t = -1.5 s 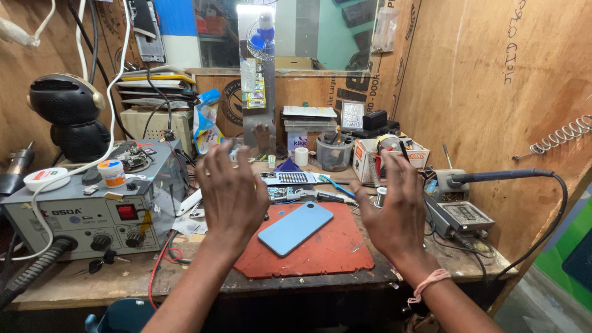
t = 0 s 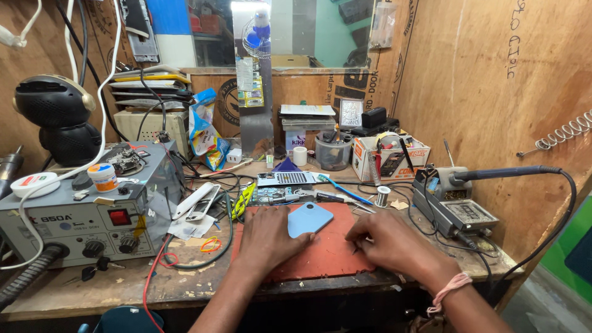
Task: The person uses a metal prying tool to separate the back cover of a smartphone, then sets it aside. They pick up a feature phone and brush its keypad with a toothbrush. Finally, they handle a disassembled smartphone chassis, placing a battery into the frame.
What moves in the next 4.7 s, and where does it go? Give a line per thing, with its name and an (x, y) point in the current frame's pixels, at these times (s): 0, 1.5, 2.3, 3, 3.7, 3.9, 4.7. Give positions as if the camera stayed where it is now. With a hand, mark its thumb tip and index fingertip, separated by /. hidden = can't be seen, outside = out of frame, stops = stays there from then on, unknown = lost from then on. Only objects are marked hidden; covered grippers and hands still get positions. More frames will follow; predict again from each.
small thin metal prying blade: hidden (353, 247) (357, 244) (353, 238) (350, 232) (351, 232) (353, 224)
right hand: (365, 243)/(350, 236) (366, 243)/(364, 242) (375, 240)/(370, 239) (356, 235)/(354, 230) (356, 232)/(364, 236) (358, 232)/(367, 237) (357, 223)/(362, 229)

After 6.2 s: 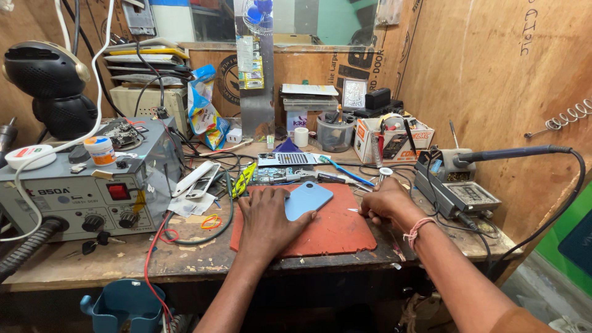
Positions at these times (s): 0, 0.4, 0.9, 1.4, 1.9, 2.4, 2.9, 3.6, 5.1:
light blue smartphone: (298, 203) (298, 203) (298, 203) (298, 203) (298, 203) (298, 203) (298, 203) (302, 200) (314, 199)
small thin metal prying blade: (353, 210) (360, 191) hidden hidden hidden (319, 216) hidden hidden hidden
left hand: (313, 217)/(284, 197) (313, 217)/(284, 199) (312, 217)/(285, 198) (314, 217)/(285, 198) (313, 216)/(285, 197) (318, 221)/(311, 204) (309, 214)/(305, 210) (315, 214)/(294, 183) (312, 208)/(312, 194)
right hand: (362, 208)/(368, 208) (361, 197)/(365, 190) (361, 207)/(360, 207) (368, 215)/(366, 215) (368, 214)/(361, 205) (329, 217)/(327, 211) (337, 204)/(332, 197) (348, 201)/(346, 199) (333, 200)/(336, 193)

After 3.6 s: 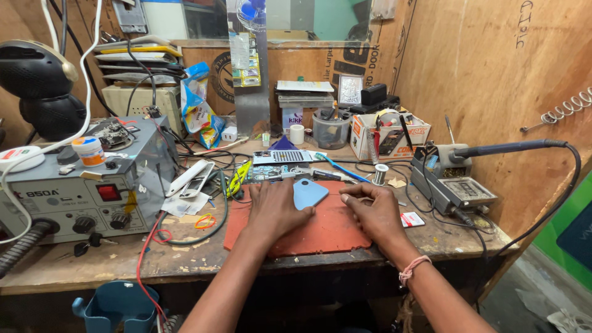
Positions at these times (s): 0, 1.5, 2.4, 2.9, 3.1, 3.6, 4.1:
light blue smartphone: (299, 198) (310, 196) (317, 198) (319, 200) (318, 200) (317, 202) (323, 198)
left hand: (311, 212)/(290, 181) (309, 205)/(309, 192) (303, 208)/(307, 192) (297, 207)/(299, 192) (299, 209)/(301, 194) (299, 210)/(302, 195) (299, 205)/(302, 190)
right hand: (345, 199)/(342, 196) (329, 198)/(332, 190) (310, 206)/(306, 195) (313, 207)/(297, 194) (313, 220)/(302, 200) (306, 200)/(304, 197) (308, 225)/(303, 205)

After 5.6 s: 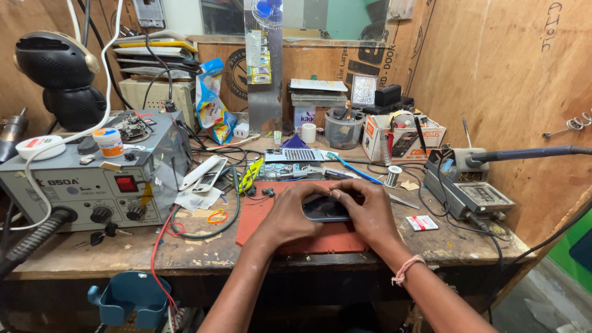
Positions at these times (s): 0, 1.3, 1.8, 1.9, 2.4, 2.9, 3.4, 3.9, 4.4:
light blue smartphone: (328, 207) (331, 221) stops
small thin metal prying blade: (328, 193) (323, 193) (321, 199) stops
left hand: (318, 222)/(324, 193) (310, 187)/(306, 187) (318, 197)/(317, 194) (316, 197)/(316, 195) (310, 202)/(304, 200) (311, 196)/(312, 191) (314, 197)/(315, 194) (314, 203)/(314, 196) (317, 202)/(314, 198)
right hand: (334, 194)/(333, 189) (329, 196)/(330, 195) (328, 201)/(328, 198) (326, 202)/(328, 197) (327, 204)/(330, 199) (326, 202)/(329, 198) (327, 201)/(330, 200) (330, 201)/(334, 203) (326, 200)/(326, 198)

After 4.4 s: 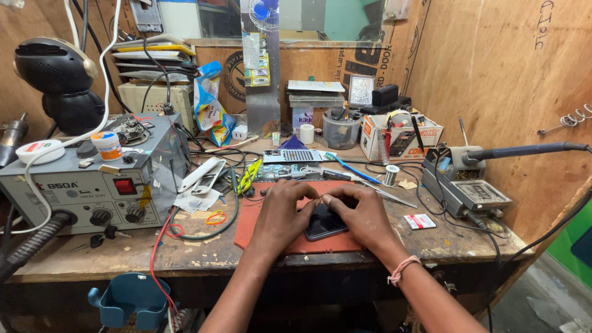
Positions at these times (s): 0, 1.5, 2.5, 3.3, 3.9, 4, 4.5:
light blue smartphone: (330, 221) (330, 221) (328, 216) (327, 197) stops
left hand: (316, 202)/(313, 199) (315, 202)/(308, 199) (330, 236)/(318, 188) (324, 207)/(322, 195) (318, 208)/(318, 194) stops
right hand: (325, 200)/(325, 198) (323, 205)/(323, 201) (340, 188)/(343, 184) (333, 191)/(330, 183) (327, 202)/(325, 195) stops

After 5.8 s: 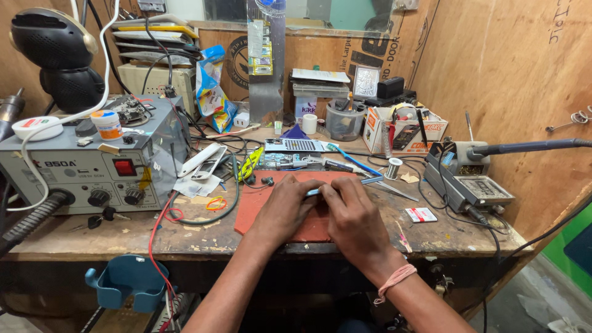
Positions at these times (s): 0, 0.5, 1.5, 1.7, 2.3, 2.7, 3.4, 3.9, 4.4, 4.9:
right hand: (333, 203)/(325, 186) (332, 196)/(327, 187) (337, 198)/(325, 185) (337, 197)/(325, 186) (332, 191)/(325, 187) (339, 183)/(339, 174) (355, 177)/(343, 171) (346, 185)/(342, 183) (342, 190)/(339, 186) (338, 191)/(332, 185)

